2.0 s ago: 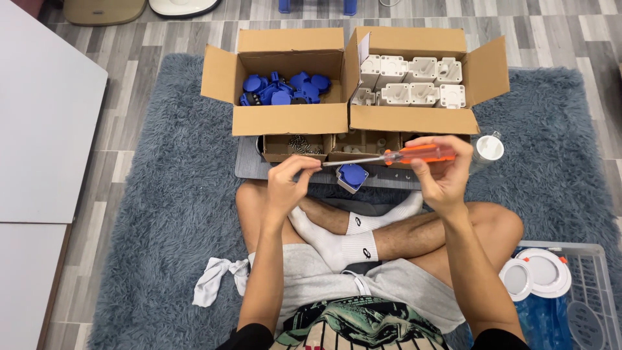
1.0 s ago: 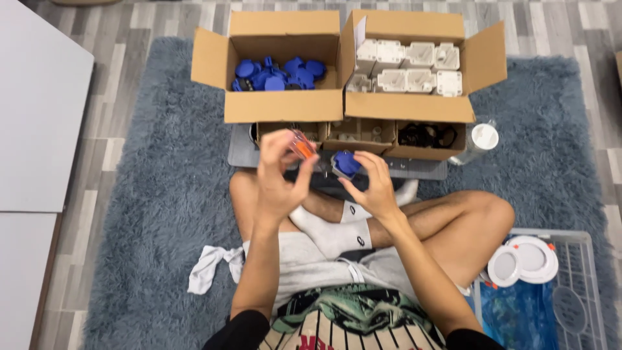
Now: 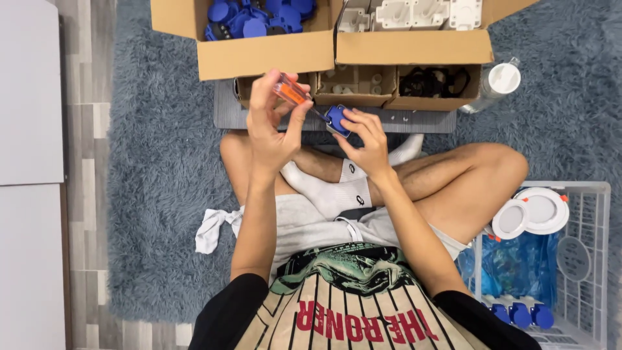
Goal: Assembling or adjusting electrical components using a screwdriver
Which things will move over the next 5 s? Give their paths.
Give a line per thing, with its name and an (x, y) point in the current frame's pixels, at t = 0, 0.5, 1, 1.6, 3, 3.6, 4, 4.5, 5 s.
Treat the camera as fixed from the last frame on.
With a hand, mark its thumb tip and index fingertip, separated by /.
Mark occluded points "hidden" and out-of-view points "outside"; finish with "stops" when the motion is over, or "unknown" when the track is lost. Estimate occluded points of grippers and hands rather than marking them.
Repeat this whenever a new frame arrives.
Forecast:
orange-handled screwdriver: (299, 98) (311, 99) (317, 105) (318, 109) (318, 107) (323, 111) (316, 107) (320, 107) (323, 109)
left hand: (309, 101)/(273, 67) (317, 97)/(308, 71) (325, 102)/(323, 78) (312, 104)/(323, 79) (318, 106)/(324, 78) (319, 107)/(330, 84) (324, 107)/(329, 81) (318, 106)/(327, 79) (319, 107)/(327, 79)

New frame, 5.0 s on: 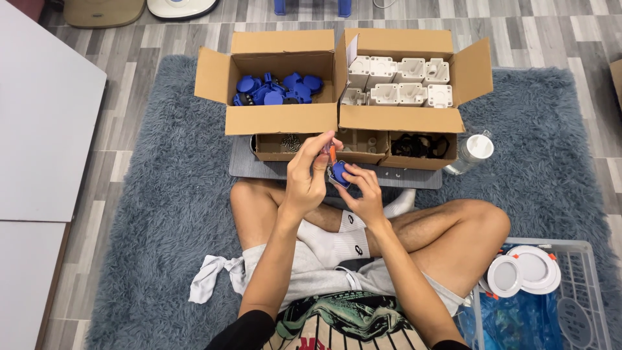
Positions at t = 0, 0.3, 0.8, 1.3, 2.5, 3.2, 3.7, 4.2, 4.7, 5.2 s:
orange-handled screwdriver: (331, 154) (330, 154) (330, 153) (331, 151) (331, 155) (334, 155) (304, 153) (258, 146) (276, 144) (255, 159)
left hand: (328, 152)/(335, 131) (340, 156)/(335, 132) (338, 157)/(333, 133) (337, 154)/(337, 131) (342, 161)/(335, 139) (345, 163)/(337, 131) (311, 155)/(297, 129) (268, 146)/(230, 140) (285, 144)/(258, 137) (263, 157)/(217, 156)

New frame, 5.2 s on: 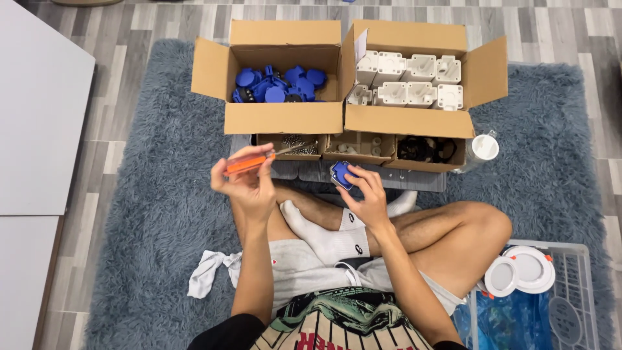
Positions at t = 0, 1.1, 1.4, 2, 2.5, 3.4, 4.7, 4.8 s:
orange-handled screwdriver: (260, 159) (283, 191) (282, 191) (276, 189) (271, 184) (299, 153) (332, 148) (336, 151)
left hand: (269, 156)/(220, 157) (284, 191)/(229, 175) (285, 190)/(229, 173) (280, 191)/(225, 172) (278, 186)/(221, 166) (308, 156)/(271, 132) (337, 148)/(340, 129) (332, 144)/(346, 130)
right hand: (338, 186)/(345, 176) (360, 197)/(360, 190) (358, 200)/(360, 194) (351, 200)/(343, 181) (346, 193)/(338, 170) (336, 185)/(349, 159) (332, 187)/(346, 162) (332, 189)/(346, 164)

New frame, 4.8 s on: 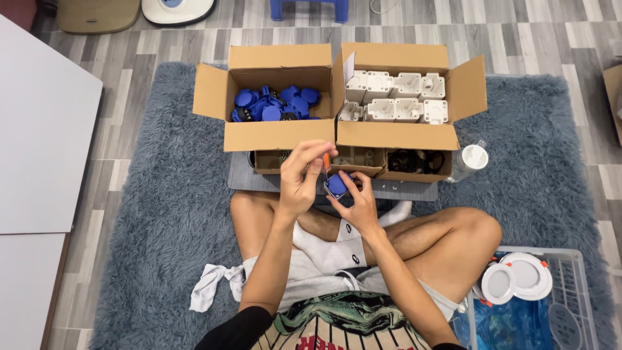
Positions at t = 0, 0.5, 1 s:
orange-handled screwdriver: (326, 162) (318, 159) (315, 151)
left hand: (321, 156)/(334, 142) (323, 158)/(325, 138) (324, 156)/(319, 134)

